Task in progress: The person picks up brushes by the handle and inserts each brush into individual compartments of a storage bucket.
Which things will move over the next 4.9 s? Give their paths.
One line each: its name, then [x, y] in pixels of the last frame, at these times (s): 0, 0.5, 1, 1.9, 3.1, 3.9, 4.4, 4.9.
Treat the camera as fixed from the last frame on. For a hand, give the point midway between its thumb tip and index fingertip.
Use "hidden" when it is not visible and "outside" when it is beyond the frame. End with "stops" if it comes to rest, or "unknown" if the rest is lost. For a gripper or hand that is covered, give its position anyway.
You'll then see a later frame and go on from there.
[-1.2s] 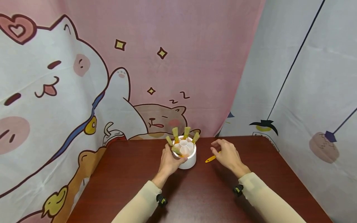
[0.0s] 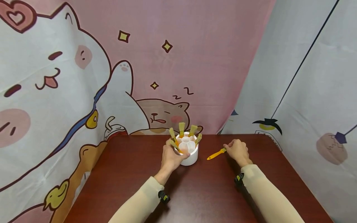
paintbrush with yellow-orange handle: [219, 153] [218, 153] [224, 153] [226, 153] [216, 149] [211, 146] [205, 145] [198, 146]
right hand: [230, 148] [228, 152] [229, 151] [229, 150] [219, 146] [214, 143] [208, 144] [203, 144]

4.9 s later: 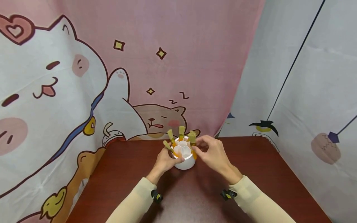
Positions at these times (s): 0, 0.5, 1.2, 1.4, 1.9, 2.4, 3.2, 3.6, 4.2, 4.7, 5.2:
paintbrush with yellow-orange handle: [194, 149] [190, 148] [188, 149] [188, 150] [187, 151] [186, 152] [185, 154] [185, 154] [183, 155] stops
right hand: [198, 147] [194, 147] [192, 148] [192, 149] [192, 150] [191, 152] [189, 154] [189, 155] [188, 156] [190, 157] [195, 158]

